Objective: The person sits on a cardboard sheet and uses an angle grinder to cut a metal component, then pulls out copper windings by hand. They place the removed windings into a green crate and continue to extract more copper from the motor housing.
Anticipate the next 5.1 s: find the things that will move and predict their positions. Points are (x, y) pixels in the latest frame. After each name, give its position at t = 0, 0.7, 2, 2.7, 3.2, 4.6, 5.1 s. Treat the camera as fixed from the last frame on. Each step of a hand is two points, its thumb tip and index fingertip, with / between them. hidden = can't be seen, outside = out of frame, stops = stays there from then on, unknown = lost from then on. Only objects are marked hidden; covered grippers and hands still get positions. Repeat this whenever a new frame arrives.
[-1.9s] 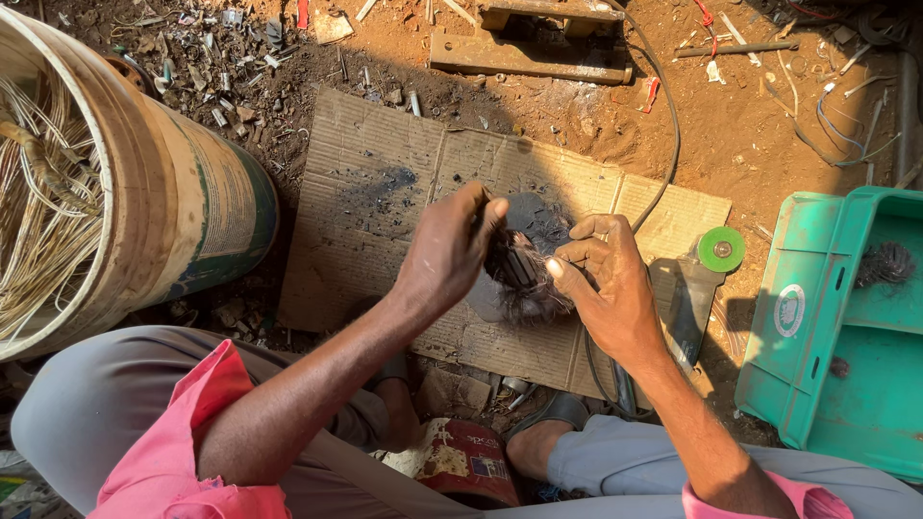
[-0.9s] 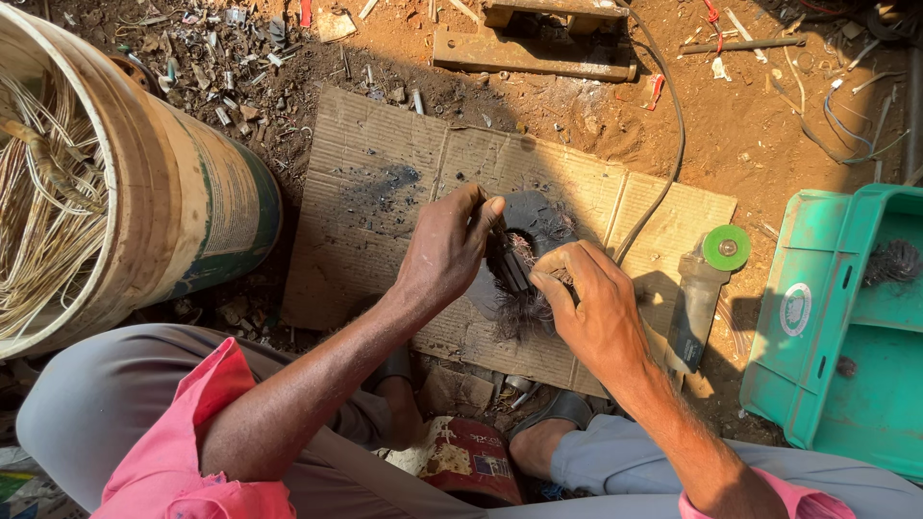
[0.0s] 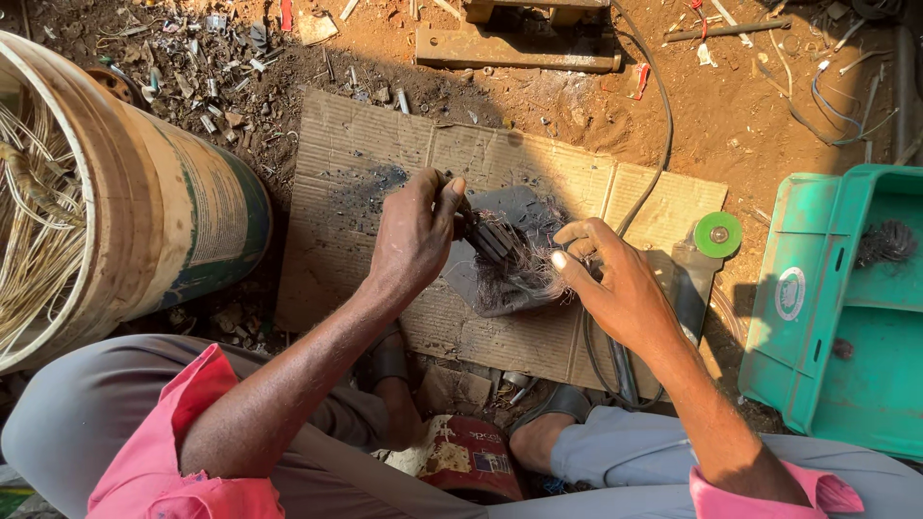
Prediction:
slotted steel motor rotor with shaft: (487, 236) (491, 247) (491, 265) (542, 224) (541, 208) (551, 215) (558, 213)
large bundle of copper windings: (534, 268) (548, 279) (516, 312) (529, 249) (518, 227) (518, 227) (525, 221)
left hand: (464, 181)/(452, 204) (468, 189)/(462, 211) (476, 202)/(473, 227) (513, 222)/(525, 178) (438, 211)/(459, 163) (449, 230)/(444, 210) (448, 238)/(444, 218)
right hand: (559, 263)/(566, 243) (573, 225)/(529, 240) (519, 296)/(530, 277) (534, 244)/(542, 211) (551, 222)/(555, 180) (540, 227)/(558, 192) (546, 226)/(567, 191)

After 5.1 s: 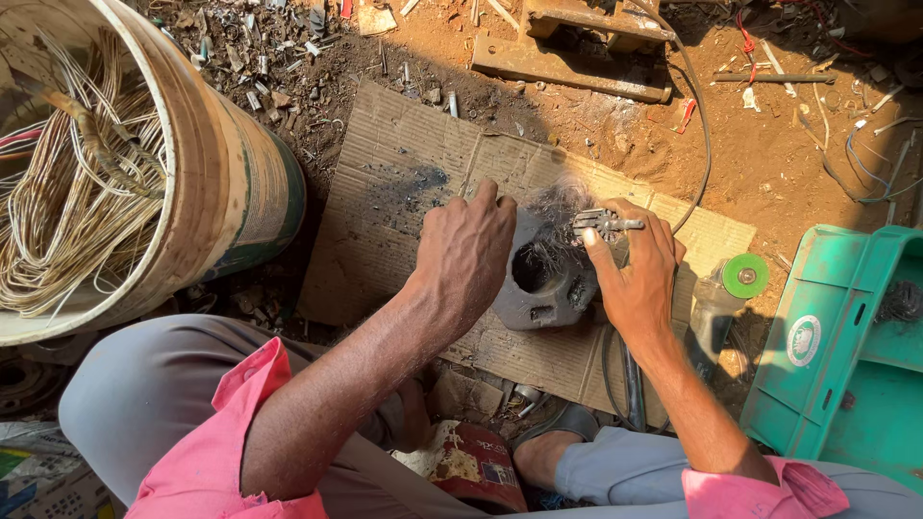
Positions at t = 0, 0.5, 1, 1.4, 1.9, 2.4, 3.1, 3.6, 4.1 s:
slotted steel motor rotor with shaft: (597, 226) (588, 235) (594, 230) (592, 231) (595, 230) (601, 226) (591, 234) (587, 240) (562, 249)
large bundle of copper windings: (564, 231) (558, 238) (561, 230) (560, 236) (563, 235) (564, 237) (558, 244) (564, 251) (578, 258)
left hand: (489, 238)/(486, 219) (502, 249)/(487, 222) (494, 238)/(485, 216) (501, 251)/(482, 226) (496, 251)/(479, 228) (491, 247)/(477, 228) (484, 243)/(474, 232) (558, 282)/(565, 218) (570, 284)/(567, 235)
right hand: (585, 237)/(608, 206) (579, 243)/(592, 213) (579, 245)/(596, 216) (586, 242)/(602, 215) (581, 244)/(597, 215) (585, 244)/(604, 210) (582, 248)/(594, 217) (576, 260)/(586, 211) (561, 288)/(593, 203)

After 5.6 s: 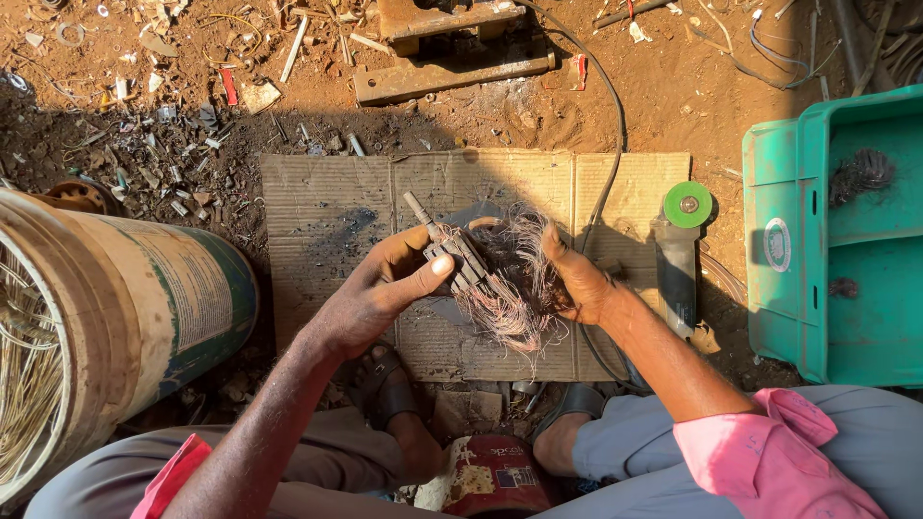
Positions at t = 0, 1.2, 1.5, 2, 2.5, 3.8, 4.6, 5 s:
left hand: (446, 264)/(470, 240) (448, 254)/(449, 240) (456, 255)/(452, 239) (458, 255)/(461, 238) (449, 245)/(462, 249) (460, 246)/(438, 255) (459, 236)/(446, 272) (455, 242)/(457, 271)
right hand: (548, 228)/(528, 250) (531, 281)/(520, 239) (515, 291)/(508, 242) (493, 289)/(498, 255) (503, 294)/(496, 250) (482, 303)/(494, 253) (496, 305)/(500, 268) (500, 306)/(501, 269)

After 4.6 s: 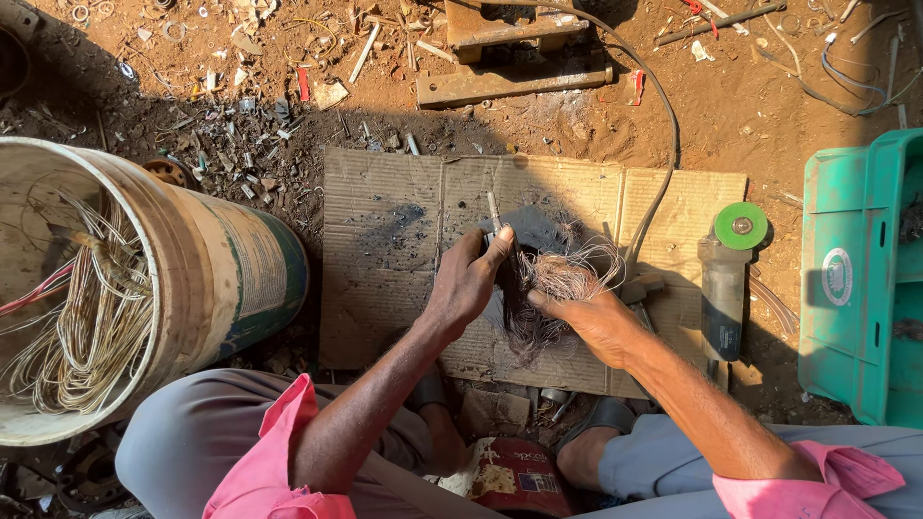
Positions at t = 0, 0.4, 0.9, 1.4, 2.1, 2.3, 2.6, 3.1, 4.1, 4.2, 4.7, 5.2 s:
slotted steel motor rotor with shaft: (505, 257) (506, 254) (475, 218) (468, 210) (510, 252) (529, 277) (528, 259) (512, 258) (528, 258) (529, 259) (527, 262) (514, 258)
large bundle of copper windings: (557, 288) (554, 291) (569, 287) (575, 282) (629, 270) (617, 257) (597, 249) (582, 242) (578, 239) (578, 240) (589, 242) (660, 200)
left hand: (508, 229)/(489, 265) (503, 236)/(500, 265) (459, 201)/(469, 209) (436, 186)/(465, 204) (489, 233)/(522, 258) (513, 253)/(550, 279) (509, 237)/(543, 259) (492, 245)/(533, 260) (500, 239)/(541, 255) (503, 236)/(546, 256) (502, 240)/(544, 253) (494, 238)/(528, 248)
right hand: (536, 300)/(541, 267) (539, 303)/(541, 269) (547, 306)/(540, 275) (556, 302)/(558, 298) (654, 198)/(642, 238) (659, 199)/(633, 231) (615, 228)/(602, 226) (642, 224)/(598, 203) (550, 271)/(609, 219) (552, 269)/(599, 228) (575, 247)/(592, 226) (632, 209)/(654, 173)

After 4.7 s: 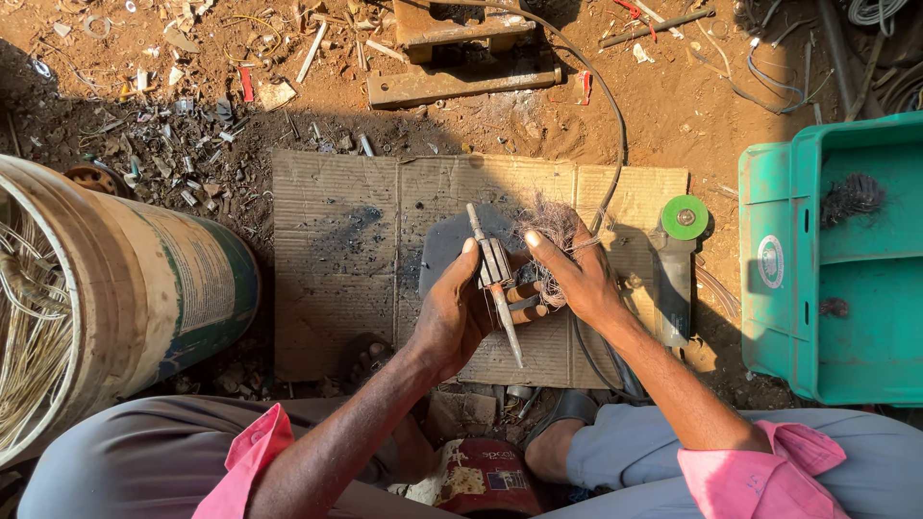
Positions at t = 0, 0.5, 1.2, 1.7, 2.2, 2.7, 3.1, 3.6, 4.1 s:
slotted steel motor rotor with shaft: (492, 264) (478, 260) (422, 252) (449, 251) (471, 263) (471, 257) (469, 254) (465, 253) (477, 284)
large bundle of copper windings: (552, 238) (616, 195) (887, 215) stops
left hand: (465, 244)/(508, 253) (456, 242)/(492, 249) (426, 239)/(447, 246) (439, 235)/(482, 241) (464, 250)/(470, 256) (474, 253)/(466, 254) (471, 252)/(455, 247) (489, 272)/(453, 240) (502, 311)/(480, 271)
right hand: (539, 244)/(555, 220) (590, 205)/(610, 167) (724, 229)/(760, 162) (515, 290)/(509, 261) (487, 297)/(498, 275) (496, 289)/(501, 273) (514, 284)/(518, 281) (594, 248)/(593, 227) (512, 287)/(515, 293)

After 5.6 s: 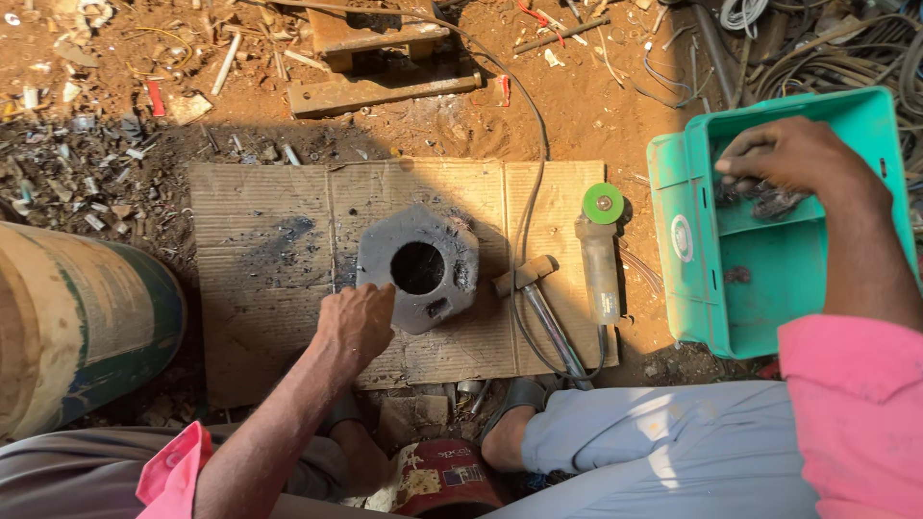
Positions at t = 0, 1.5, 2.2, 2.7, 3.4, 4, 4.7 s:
small tuft of copper wire scraps: hidden (449, 217) (449, 217) (440, 215) (457, 222) (471, 227) (638, 188)
left hand: (378, 316)/(377, 302) (367, 339)/(350, 287) (365, 334)/(349, 281) (360, 329)/(350, 281) (353, 332)/(348, 280) (358, 333)/(353, 281) (362, 324)/(353, 279)
right hand: (728, 171)/(733, 162) (422, 179)/(408, 174) (439, 195)/(413, 198) (442, 196)/(418, 197) (463, 223)/(454, 205) (478, 234)/(465, 221) (619, 203)/(612, 190)

